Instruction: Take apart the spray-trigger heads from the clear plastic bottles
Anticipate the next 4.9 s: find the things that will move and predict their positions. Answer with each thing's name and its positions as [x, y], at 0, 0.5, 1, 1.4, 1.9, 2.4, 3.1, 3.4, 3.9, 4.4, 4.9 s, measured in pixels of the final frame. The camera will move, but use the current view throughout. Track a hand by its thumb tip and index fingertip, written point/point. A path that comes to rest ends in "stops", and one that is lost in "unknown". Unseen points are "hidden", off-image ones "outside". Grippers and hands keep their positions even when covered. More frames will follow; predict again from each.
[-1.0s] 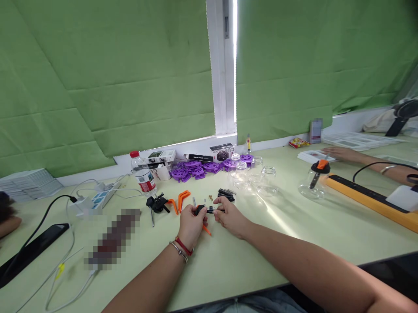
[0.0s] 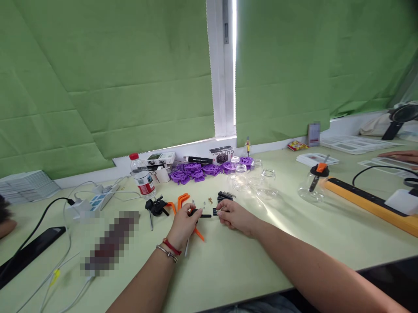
black spray head with metal nozzle: [193, 212] [189, 215] [186, 219] stops
black pump tube: [216, 211] [225, 214] [224, 214] [229, 208] stops
orange trigger lever: [199, 234] [197, 232] [182, 227] stops
small metal valve piece: hidden hidden hidden hidden hidden hidden [218, 222] [236, 190] [232, 195] [227, 192] [220, 192]
left hand: [204, 208]/[199, 210] [199, 212]/[192, 214] [221, 230]/[220, 233] [212, 227]/[219, 226] [210, 227]/[218, 227] [208, 225]/[212, 227] [217, 225]/[220, 215] [217, 225]/[219, 211] [218, 227]/[220, 213] stops
right hand: [217, 213]/[218, 211] [226, 214]/[228, 214] [224, 214]/[226, 215] [230, 212]/[227, 207] [233, 213]/[230, 212] [237, 221]/[236, 224] [223, 222]/[222, 225] [241, 191]/[239, 195] [235, 195]/[234, 198] [229, 192]/[227, 194] [223, 191]/[221, 193]

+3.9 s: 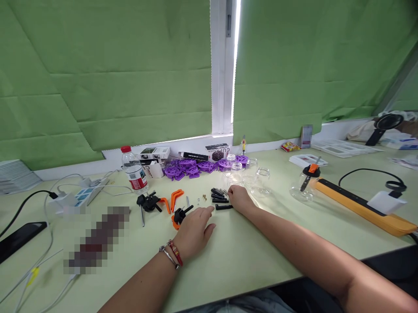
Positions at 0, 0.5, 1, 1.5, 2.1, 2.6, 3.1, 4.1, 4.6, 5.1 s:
black spray head with metal nozzle: [180, 216] [180, 216] [180, 216] [180, 216] [180, 216] [180, 216] [180, 214] [200, 215] [203, 217] [206, 217]
orange trigger lever: [176, 225] [176, 225] [176, 225] [176, 225] [176, 225] [176, 225] [180, 230] [205, 232] [207, 232] [213, 233]
small metal valve piece: [226, 192] [221, 190] [215, 189] [221, 189] hidden hidden hidden hidden hidden hidden
left hand: [212, 225]/[215, 211] [212, 225]/[215, 211] [211, 225]/[215, 211] [196, 209]/[201, 201] [177, 200]/[178, 192] [169, 197]/[168, 202] [192, 220]/[181, 215] [197, 211]/[195, 215] [194, 207]/[192, 213] [184, 205]/[182, 211]
right hand: [229, 192]/[228, 196] [223, 189]/[221, 192] [217, 188]/[215, 190] [222, 191]/[219, 193] [208, 205]/[207, 210] [216, 210]/[216, 218] [199, 205]/[197, 209] [207, 220]/[203, 204] [208, 219]/[196, 209] [211, 219]/[200, 210]

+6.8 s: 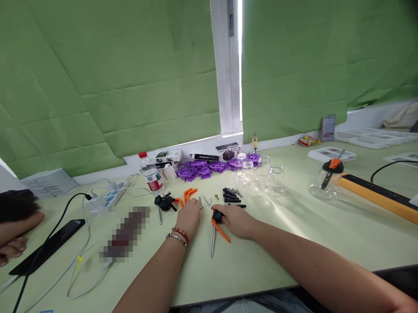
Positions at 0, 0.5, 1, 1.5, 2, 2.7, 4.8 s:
black spray head with metal nozzle: [217, 216] [217, 216] [216, 208] [222, 199] [219, 203] [216, 205] [169, 218]
orange trigger lever: [221, 230] [221, 231] [206, 246] [189, 238] [185, 212] hidden [196, 199]
left hand: [193, 211]/[199, 210] [194, 212]/[202, 211] [217, 217]/[217, 211] [204, 206]/[201, 204] [190, 185]/[192, 188] [210, 192]/[210, 190] [171, 223]/[168, 211]
right hand: [223, 218]/[212, 209] [223, 218]/[212, 209] [221, 211]/[214, 200] [225, 204]/[221, 194] [224, 208]/[219, 199] [223, 211]/[216, 200] unknown

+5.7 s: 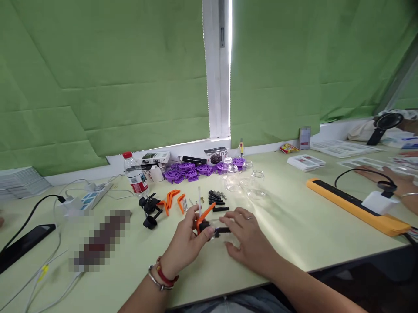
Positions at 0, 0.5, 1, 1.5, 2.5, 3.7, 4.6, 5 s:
black spray head with orange trigger and pump tube: [204, 227] [194, 240] [192, 258] stops
clear plastic bottle: [229, 230] [224, 233] [223, 252] [221, 242] [225, 249] [271, 205] [252, 193] [246, 187]
left hand: [211, 227]/[203, 210] [199, 222]/[197, 227] [191, 233]/[196, 243] [190, 234]/[192, 246] [193, 235]/[195, 244] [190, 232]/[193, 244] [191, 235]/[194, 247] [188, 235]/[190, 239]
right hand: [231, 240]/[220, 220] [224, 239]/[221, 223] [229, 273]/[222, 235] [236, 240]/[227, 218] [241, 266]/[221, 253] [268, 214]/[272, 197] [246, 198]/[254, 182] [212, 248]/[213, 249]

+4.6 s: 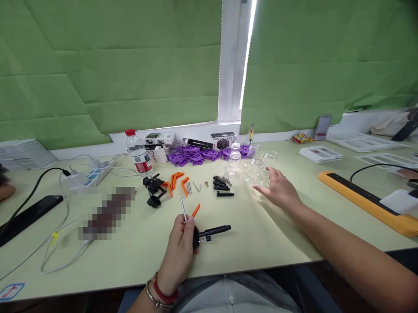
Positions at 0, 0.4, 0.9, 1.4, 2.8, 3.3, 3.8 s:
black spray head with orange trigger and pump tube: [195, 237] [193, 236] [195, 213] [192, 199] [194, 197] stops
left hand: [194, 217]/[196, 228] [191, 217]/[193, 221] [199, 228]/[193, 199] [196, 185]/[195, 197] [200, 184]/[199, 193] stops
right hand: [252, 186]/[262, 169] [215, 231]/[215, 232] [214, 219]/[213, 230] [205, 199]/[206, 200] [204, 196]/[204, 192] stops

